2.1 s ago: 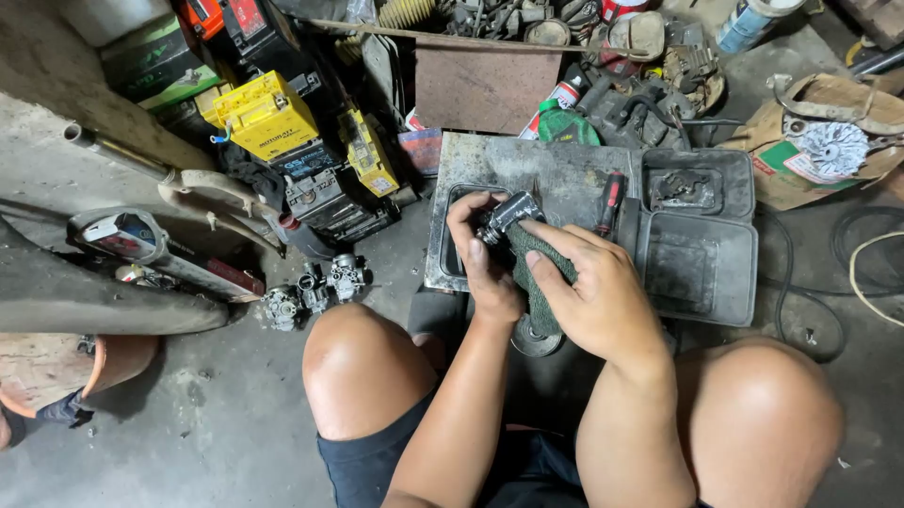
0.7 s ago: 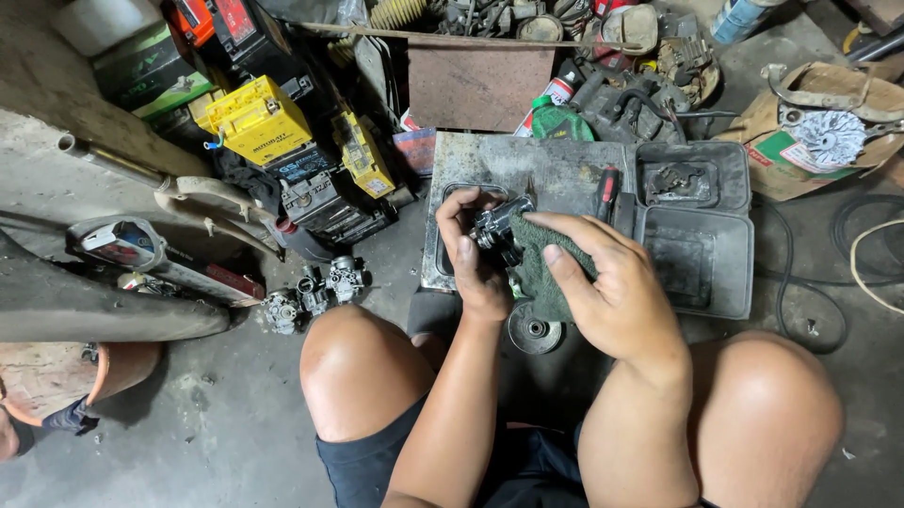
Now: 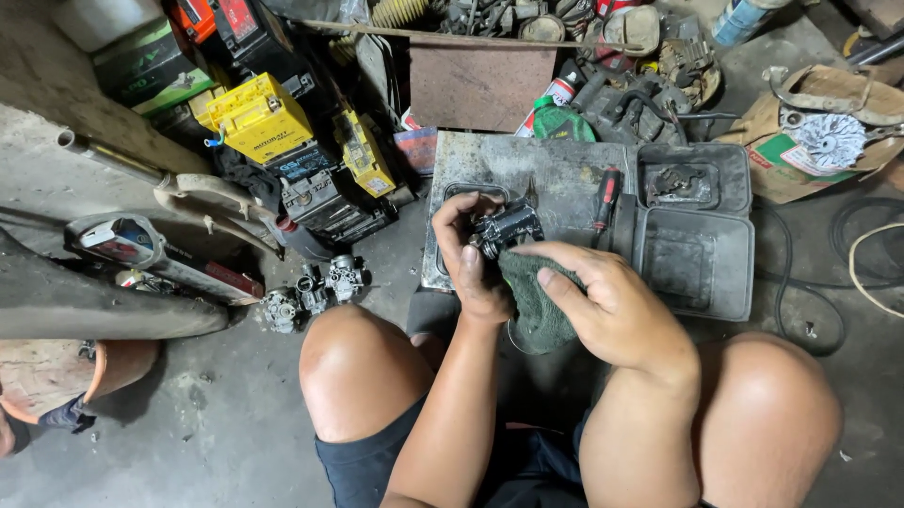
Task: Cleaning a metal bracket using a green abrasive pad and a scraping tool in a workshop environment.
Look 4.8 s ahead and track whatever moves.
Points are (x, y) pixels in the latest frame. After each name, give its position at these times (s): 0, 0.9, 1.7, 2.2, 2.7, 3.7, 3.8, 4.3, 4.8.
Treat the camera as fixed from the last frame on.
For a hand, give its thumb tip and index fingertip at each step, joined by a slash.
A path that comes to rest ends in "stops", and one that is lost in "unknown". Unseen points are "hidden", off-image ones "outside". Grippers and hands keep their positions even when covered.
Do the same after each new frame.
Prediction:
black metal brake caliper: (507, 230) (512, 259) (506, 247) (532, 247) (528, 238) (519, 232) (520, 228) (512, 227) (508, 254)
green abrasive cloth: (537, 299) (569, 256) (563, 259) (589, 257) (577, 244) (583, 248) (582, 252) (577, 270) (539, 247)
left hand: (472, 250)/(478, 198) (447, 240)/(481, 200) (426, 209)/(480, 183) (457, 199)/(526, 205) (506, 207)/(518, 185) (525, 228)/(517, 180) (530, 232)/(520, 184) (534, 242)/(516, 173) (486, 234)/(533, 186)
right hand: (549, 275)/(521, 253) (594, 227)/(572, 192) (524, 291)/(538, 211) (541, 293)/(565, 225) (522, 279)/(558, 217) (559, 242)/(555, 211) (559, 246)/(551, 218) (564, 251)/(547, 233) (534, 262)/(510, 221)

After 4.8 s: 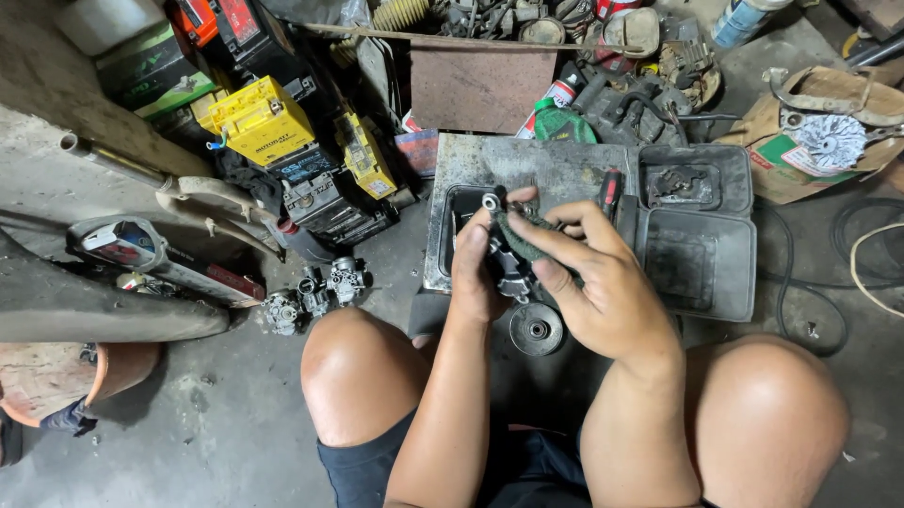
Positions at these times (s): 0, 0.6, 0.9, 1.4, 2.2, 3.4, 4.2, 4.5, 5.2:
black metal brake caliper: (507, 254) (495, 262) (503, 277) (506, 274) (504, 267) (475, 271) (515, 259) (526, 238) (511, 241)
green abrasive cloth: (538, 247) (559, 273) (551, 275) (557, 280) (562, 273) (533, 272) (576, 263) (580, 246) (566, 247)
left hand: (486, 234)/(532, 187) (446, 248)/(507, 180) (459, 255)/(547, 184) (460, 250)/(545, 183) (453, 231)/(542, 199) (418, 245)/(497, 211) (460, 226)/(519, 219) (484, 200)/(519, 175) (470, 206)/(505, 189)
right hand: (533, 262)/(510, 222) (552, 250)/(532, 228) (547, 264)/(523, 247) (564, 258)/(540, 254) (529, 293)/(538, 249) (493, 310)/(513, 237) (533, 296)/(546, 224) (537, 274)/(560, 202) (522, 277)/(546, 215)

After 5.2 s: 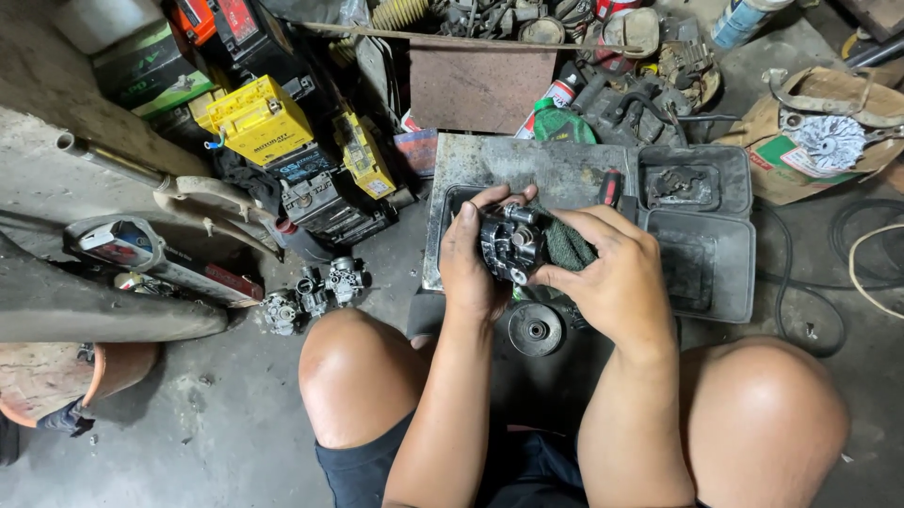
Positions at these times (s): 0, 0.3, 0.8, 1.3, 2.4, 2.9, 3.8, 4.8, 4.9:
black metal brake caliper: (510, 241) (506, 239) (502, 231) (503, 233) (505, 219) (498, 222) stops
green abrasive cloth: (565, 247) (562, 253) (555, 263) (547, 265) (540, 248) (532, 254) (538, 263) (531, 294) (547, 297)
left hand: (468, 205)/(503, 189) (464, 204)/(494, 191) (464, 206)/(476, 190) (467, 209)/(480, 191) (484, 211)/(483, 198) (467, 208)/(475, 197) (448, 204)/(461, 194) stops
right hand: (521, 277)/(544, 215) (545, 266)/(552, 219) (546, 274)/(532, 234) (541, 264)/(521, 234) (526, 244)/(522, 218) (525, 275)/(512, 230) (531, 279)/(524, 236) (528, 292)/(513, 259) (549, 288)/(533, 256)

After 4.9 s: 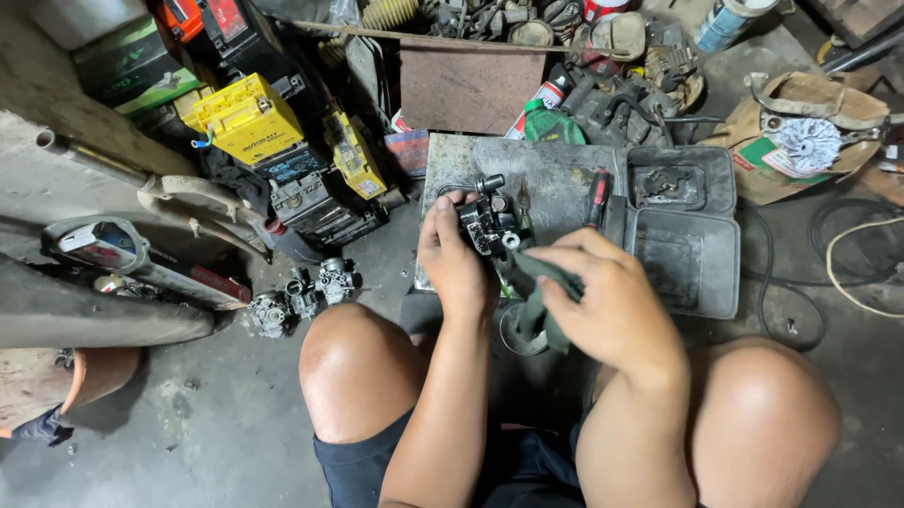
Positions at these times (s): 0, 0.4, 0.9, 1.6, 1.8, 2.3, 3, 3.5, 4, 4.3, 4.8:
black metal brake caliper: (489, 223) (506, 229) (510, 237) (513, 240) (505, 240) (509, 269) (501, 255) (494, 230) (474, 240) (471, 240) (476, 249)
green abrasive cloth: (542, 296) (591, 264) (568, 263) (575, 272) (562, 264) (568, 279) (551, 265) (536, 248) (521, 263) (542, 273) (562, 267)
left hand: (441, 200)/(458, 192) (455, 201)/(480, 194) (465, 204)/(488, 198) (464, 208)/(491, 200) (452, 206)/(486, 196) (474, 229)/(506, 217) (446, 198)/(477, 207) (431, 239)/(489, 178) (432, 244)/(481, 193) (413, 233)/(469, 195) (405, 230)/(479, 212)
right hand: (545, 287)/(529, 255) (600, 253)/(588, 215) (570, 254)/(555, 220) (584, 251)/(568, 221) (556, 265)/(548, 222) (556, 278)/(544, 239) (521, 293)/(529, 230) (505, 269)/(520, 214) (493, 293)/(504, 226) (517, 262)/(525, 240) (546, 259)/(542, 241)

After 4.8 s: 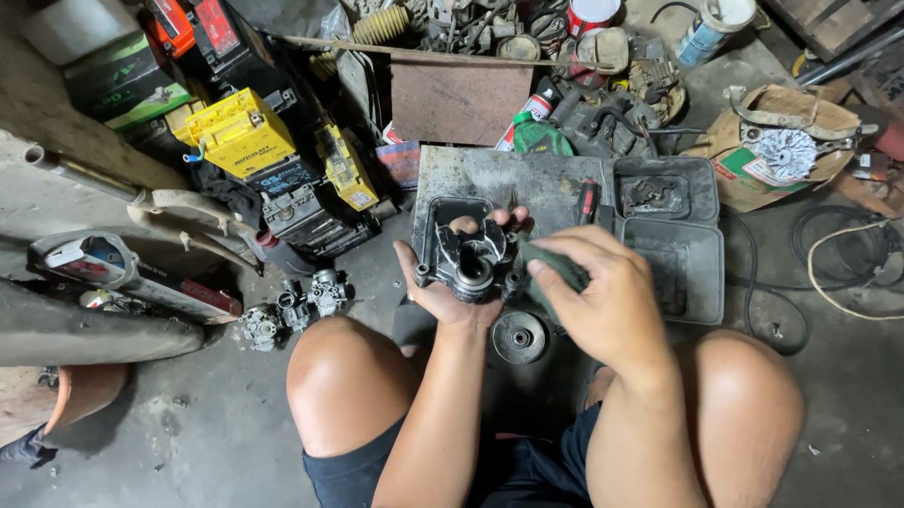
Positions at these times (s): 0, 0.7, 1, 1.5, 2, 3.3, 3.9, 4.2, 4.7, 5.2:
black metal brake caliper: (468, 258) (470, 260) (468, 257) (472, 249) (508, 247) (490, 256) (488, 261) (494, 267) (494, 259) (490, 253)
green abrasive cloth: (551, 274) (530, 302) (537, 293) (546, 353) (533, 311) (549, 280) (546, 281) (548, 281) (566, 268) (543, 268)
left hand: (397, 241)/(469, 221) (401, 242)/(475, 228) (395, 244)/(472, 218) (399, 243)/(461, 213) (429, 254)/(456, 176) (449, 243)/(470, 216) (455, 258)/(473, 226) (468, 262)/(486, 228) (456, 253)/(483, 220) (449, 233)/(473, 209)
right hand: (535, 266)/(531, 249) (517, 285)/(500, 265) (533, 271)/(513, 259) (519, 289)/(512, 290) (524, 263)/(526, 246) (536, 273)/(518, 256) (521, 294)/(528, 268) (523, 293)/(536, 268) (566, 251)/(585, 239) (532, 279)/(515, 242)

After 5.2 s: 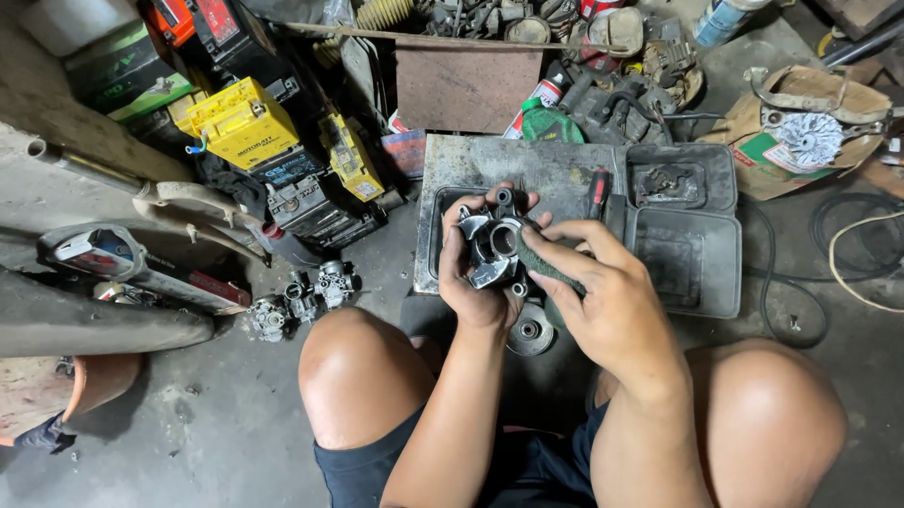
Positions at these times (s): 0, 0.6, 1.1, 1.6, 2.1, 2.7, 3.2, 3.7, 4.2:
black metal brake caliper: (494, 247) (497, 243) (488, 245) (503, 259) (516, 261) (572, 269) (608, 273) (561, 285) (549, 278)
green abrasive cloth: (548, 264) (534, 297) (578, 288) (567, 290) (563, 285) (557, 339) (564, 348) (588, 350) (580, 337)
left hand: (453, 227)/(477, 202) (449, 230)/(471, 208) (434, 219)/(469, 205) (444, 223)/(482, 214) (432, 221)/(503, 173) (502, 222)/(501, 191) (505, 225)/(509, 182) (443, 244)/(537, 175) (514, 277)/(550, 246)
right hand: (537, 275)/(520, 237) (528, 298)/(511, 277) (569, 270)/(564, 242) (522, 309)/(544, 247) (508, 305)/(536, 244) (558, 312)/(570, 272) (604, 320)/(601, 271) (608, 275)/(584, 268) (578, 243)/(540, 261)

